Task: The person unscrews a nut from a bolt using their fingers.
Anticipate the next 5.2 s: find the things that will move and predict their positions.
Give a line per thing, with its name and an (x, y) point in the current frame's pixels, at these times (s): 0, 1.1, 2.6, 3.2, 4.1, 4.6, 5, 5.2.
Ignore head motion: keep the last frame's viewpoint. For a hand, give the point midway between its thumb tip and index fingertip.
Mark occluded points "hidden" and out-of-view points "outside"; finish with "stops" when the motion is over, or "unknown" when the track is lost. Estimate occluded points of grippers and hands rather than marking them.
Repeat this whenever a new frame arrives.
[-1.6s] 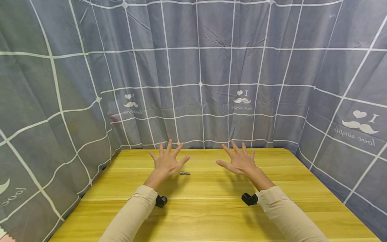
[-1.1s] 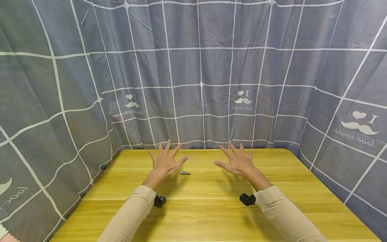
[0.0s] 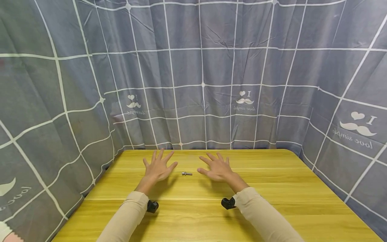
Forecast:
silver metal bolt: (187, 174) (187, 174) (187, 170) (191, 162) (198, 150) (201, 148) (206, 148) (205, 147)
small silver hex nut: (185, 174) (185, 174) (185, 170) (189, 163) (196, 150) (200, 147) (204, 148) (204, 147)
left hand: (173, 157) (177, 171) (182, 170) (185, 163) (192, 150) (197, 146) (201, 148) (201, 148)
right hand: (197, 163) (188, 173) (189, 171) (192, 163) (200, 152) (205, 148) (210, 147) (210, 147)

